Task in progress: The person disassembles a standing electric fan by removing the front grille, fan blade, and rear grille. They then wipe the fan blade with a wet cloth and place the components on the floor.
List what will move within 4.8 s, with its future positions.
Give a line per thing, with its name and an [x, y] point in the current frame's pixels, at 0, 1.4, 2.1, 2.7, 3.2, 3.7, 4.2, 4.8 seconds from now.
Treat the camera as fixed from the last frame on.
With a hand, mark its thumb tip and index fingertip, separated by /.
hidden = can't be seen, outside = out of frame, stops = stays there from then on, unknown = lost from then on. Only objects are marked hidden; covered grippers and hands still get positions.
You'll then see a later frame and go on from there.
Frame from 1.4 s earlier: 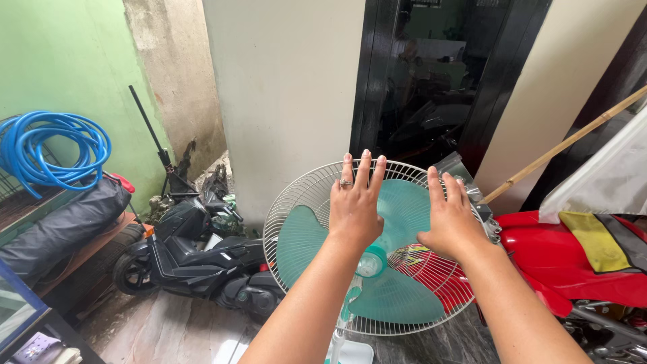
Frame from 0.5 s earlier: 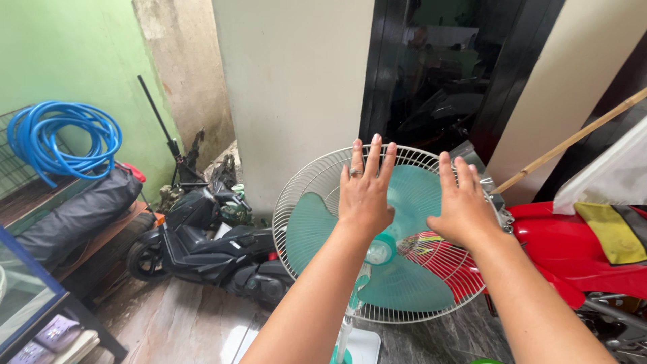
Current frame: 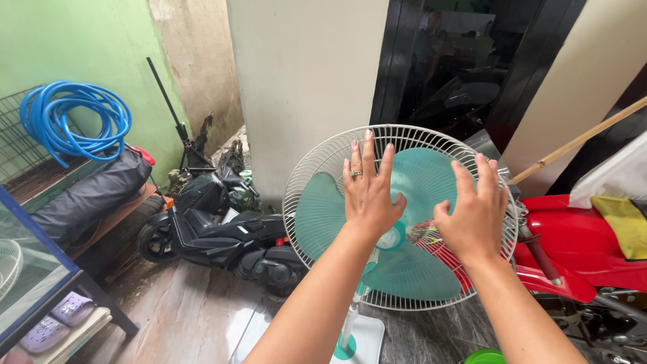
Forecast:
translucent white blade cap: [387, 238] [385, 247] [391, 243] [399, 244] [395, 240] [393, 243] [392, 240] [395, 245]
left hand: [399, 197]/[388, 145] [374, 224]/[365, 232] [377, 226]/[369, 238] [388, 226]/[378, 235] stops
right hand: [447, 202]/[458, 163] [376, 246]/[400, 258] [384, 248]/[409, 245] [391, 240]/[409, 251] [384, 252]/[412, 240] [384, 250]/[408, 249] [398, 237]/[418, 246] [417, 245]/[405, 266]

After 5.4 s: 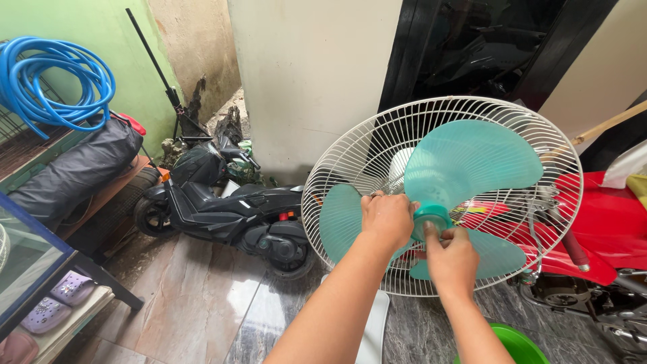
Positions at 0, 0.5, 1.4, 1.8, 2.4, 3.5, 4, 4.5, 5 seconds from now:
translucent white blade cap: [430, 226] [424, 228] [424, 231] [429, 229] [423, 230] [428, 232] [424, 232] [431, 236] [469, 254]
right hand: [428, 225]/[439, 238] [418, 246]/[432, 225] [418, 246]/[440, 228] [422, 231]/[444, 245] [424, 250]/[432, 225] [419, 237]/[446, 237] [426, 254]/[433, 231] [431, 236]/[448, 254] [488, 247]/[472, 240]

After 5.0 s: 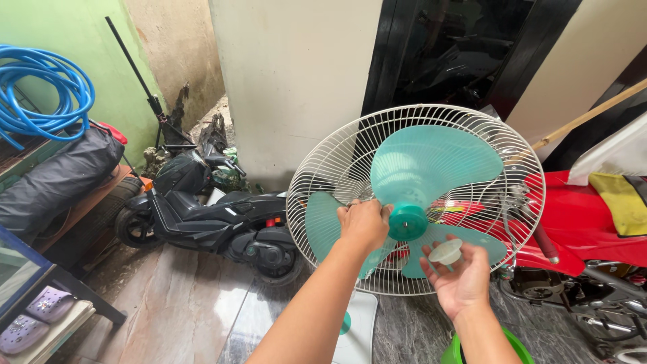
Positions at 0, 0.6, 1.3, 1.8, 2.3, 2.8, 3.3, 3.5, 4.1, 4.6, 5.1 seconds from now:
teal three-blade fan propeller: [407, 220] [406, 220] [404, 224] [408, 228] [405, 229] [407, 230] [410, 234] [413, 234] [407, 236] [406, 254] [417, 264]
left hand: [391, 207]/[380, 219] [382, 222]/[388, 214] [379, 250]/[381, 204] [384, 255]/[387, 205] [369, 260]/[382, 207] [397, 245]/[395, 211] [396, 248]/[392, 227] [374, 236]/[385, 218] [408, 220]/[430, 203] [398, 217]/[423, 190] [388, 221]/[411, 197]
right hand: [463, 244]/[449, 238] [422, 225]/[440, 199] [412, 230]/[425, 216] [413, 236]/[428, 216] [414, 239]/[426, 218] [418, 241]/[428, 225] [422, 245]/[426, 232] [423, 244]/[429, 232] [413, 248]/[422, 234] [416, 261]/[414, 243] [430, 274]/[429, 258]

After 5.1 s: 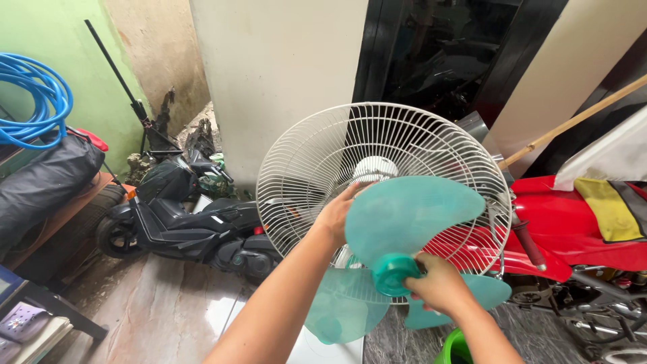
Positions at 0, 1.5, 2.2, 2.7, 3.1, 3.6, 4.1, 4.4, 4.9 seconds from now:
teal three-blade fan propeller: [395, 274] [369, 329] [384, 359] outside [377, 362] outside outside [414, 360] [420, 356]
green plastic bucket: [455, 350] [455, 350] [455, 350] [455, 350] [455, 350] [455, 350] [455, 350] outside outside
left hand: [367, 230]/[390, 206] [370, 305]/[360, 307] [385, 336]/[378, 337] [382, 348]/[380, 347] [379, 349]/[378, 345] outside [424, 361]/[414, 356] [423, 344]/[419, 340] [426, 339]/[422, 336]
right hand: [408, 284]/[408, 268] [466, 323]/[474, 329] outside outside outside outside outside outside outside/[454, 362]

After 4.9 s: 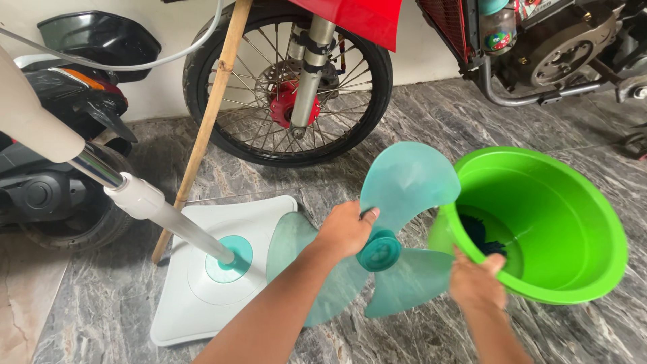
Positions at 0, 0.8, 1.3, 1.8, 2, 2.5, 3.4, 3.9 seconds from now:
teal three-blade fan propeller: [378, 250] [409, 242] [404, 254] [394, 256] [394, 256] [394, 256] [394, 256] hidden
translucent white blade cap: hidden [520, 262] [506, 300] [490, 305] [490, 305] [490, 305] hidden hidden
green plastic bucket: [530, 225] [585, 188] [585, 188] [585, 188] [585, 188] [585, 188] [585, 188] hidden
left hand: [377, 211]/[373, 209] [400, 205]/[395, 211] [392, 219]/[386, 230] [402, 218]/[402, 213] [414, 215]/[415, 212] [401, 214]/[402, 215] unknown
right hand: [460, 264]/[457, 244] [524, 260]/[536, 240] [497, 300]/[512, 293] [498, 283]/[506, 269] [493, 271]/[500, 255] [490, 243]/[491, 222] unknown

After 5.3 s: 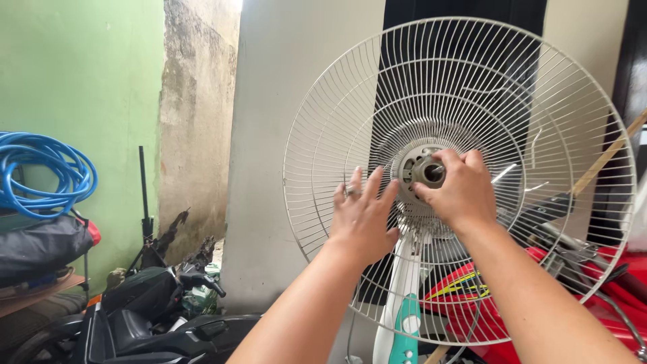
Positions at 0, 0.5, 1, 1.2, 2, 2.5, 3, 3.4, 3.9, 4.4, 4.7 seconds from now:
left hand: [396, 236]/[393, 179] [398, 281]/[395, 212] [370, 353]/[395, 266] [364, 298]/[403, 268] [373, 309]/[403, 281] [373, 317]/[404, 283] [376, 317]/[402, 283] [374, 319]/[402, 281] [375, 323]/[403, 281] stops
right hand: [415, 189]/[436, 160] [412, 190]/[433, 165] [414, 188]/[432, 162] [417, 195]/[422, 162] [408, 184]/[436, 159] [426, 194]/[423, 142] [408, 183]/[429, 159] [408, 189]/[422, 158] [407, 189]/[435, 145] [411, 184]/[431, 153] [426, 187]/[406, 159]

